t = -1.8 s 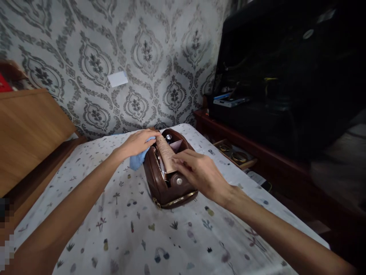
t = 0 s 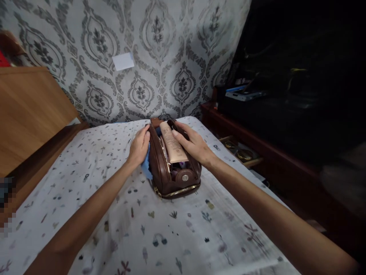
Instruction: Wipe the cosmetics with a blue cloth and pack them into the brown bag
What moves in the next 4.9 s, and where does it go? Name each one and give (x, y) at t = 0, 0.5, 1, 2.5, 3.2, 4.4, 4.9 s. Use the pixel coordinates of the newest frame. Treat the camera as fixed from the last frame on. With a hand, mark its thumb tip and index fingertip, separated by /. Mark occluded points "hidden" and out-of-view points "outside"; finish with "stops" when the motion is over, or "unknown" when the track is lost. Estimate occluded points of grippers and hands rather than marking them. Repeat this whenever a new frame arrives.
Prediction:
beige cosmetic tube: (172, 144) (172, 144) (168, 137) (164, 133) (165, 131) hidden hidden
blue cloth: (146, 166) (148, 175) (146, 174) (108, 162) (99, 165) stops
left hand: (148, 132)/(150, 126) (150, 137)/(152, 129) (151, 138)/(152, 130) (133, 134)/(132, 137) (154, 114)/(154, 115) unknown
right hand: (171, 132)/(172, 123) (166, 171)/(173, 136) (151, 154)/(160, 133) (154, 152)/(156, 136) (154, 152)/(156, 136) unknown

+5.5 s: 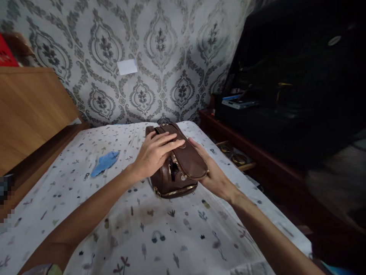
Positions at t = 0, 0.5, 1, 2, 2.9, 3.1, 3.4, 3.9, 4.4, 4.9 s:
left hand: (167, 146)/(184, 141) (170, 157)/(181, 144) (164, 148)/(167, 135) (157, 130)/(161, 127) (154, 125)/(152, 127) unknown
right hand: (183, 166)/(182, 143) (177, 159)/(182, 143) (168, 150)/(174, 137) (153, 155)/(164, 139) stops

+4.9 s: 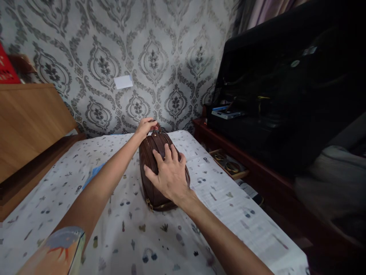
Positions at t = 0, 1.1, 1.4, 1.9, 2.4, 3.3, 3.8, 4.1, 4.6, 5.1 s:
left hand: (159, 121)/(158, 123) (150, 128)/(148, 133) (157, 130)/(159, 123) (161, 128)/(160, 129) (162, 131)/(160, 131) (151, 136)/(146, 141) (166, 133)/(164, 136) (166, 132)/(161, 136) (168, 135)/(163, 140) (168, 146)/(169, 142)
right hand: (146, 165)/(154, 150) (146, 165)/(154, 150) (146, 165)/(155, 150) (146, 165)/(155, 150) (145, 165)/(155, 150) (148, 175)/(156, 157) (155, 177)/(161, 160) (154, 177)/(159, 161) (154, 177)/(157, 162) (175, 171)/(175, 157)

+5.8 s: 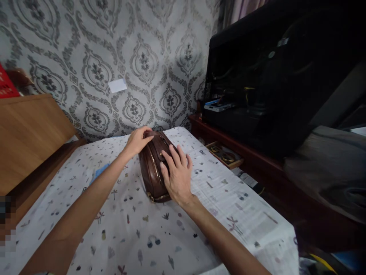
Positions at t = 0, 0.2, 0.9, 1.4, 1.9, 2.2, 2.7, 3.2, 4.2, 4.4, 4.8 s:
left hand: (152, 137)/(153, 134) (147, 134)/(142, 140) (150, 139)/(151, 138) (164, 135)/(159, 139) (158, 140)/(156, 140) (148, 143)/(145, 145) (150, 145)/(148, 147) (167, 142)/(166, 143) (166, 135)/(162, 141) stops
right hand: (164, 162)/(163, 152) (162, 161)/(161, 152) (165, 163)/(167, 150) (165, 165)/(168, 154) (165, 167)/(167, 154) (163, 169)/(167, 155) (174, 166)/(174, 153) (173, 164)/(178, 151) (179, 161)/(180, 157) (181, 161)/(180, 156) (173, 166)/(181, 154)

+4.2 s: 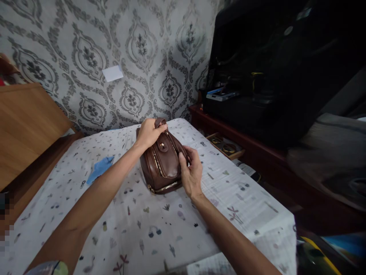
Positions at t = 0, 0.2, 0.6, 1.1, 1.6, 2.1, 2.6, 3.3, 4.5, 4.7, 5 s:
left hand: (166, 126)/(162, 132) (166, 126)/(162, 131) (166, 126)/(161, 133) (172, 168)/(176, 144) (171, 166)/(175, 154) (170, 166)/(176, 152) (169, 166)/(175, 155) (169, 166)/(170, 156) (163, 135)/(166, 130) (167, 129)/(165, 133) (167, 128)/(164, 134)
right hand: (181, 152)/(181, 148) (183, 152)/(181, 148) (174, 157)/(182, 146) (181, 155)/(186, 155) (184, 153)/(185, 155) (182, 154)/(186, 155) (178, 159)/(185, 151) (177, 144)/(172, 146) (170, 168)/(182, 149) stops

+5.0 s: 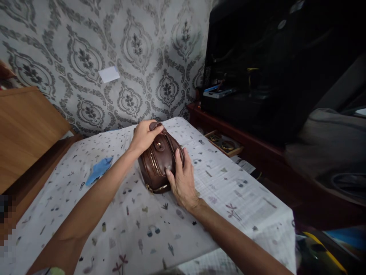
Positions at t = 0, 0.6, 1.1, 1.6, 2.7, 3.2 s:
left hand: (163, 127)/(160, 133) (151, 136)/(146, 138) (147, 136)/(144, 141) (151, 148)/(148, 149) (168, 133)/(163, 139) (149, 141)/(148, 145)
right hand: (168, 168)/(177, 148) (164, 172)/(175, 150) (161, 173)/(175, 150) (164, 174)/(177, 150) (166, 172)/(177, 149) (164, 171)/(168, 151)

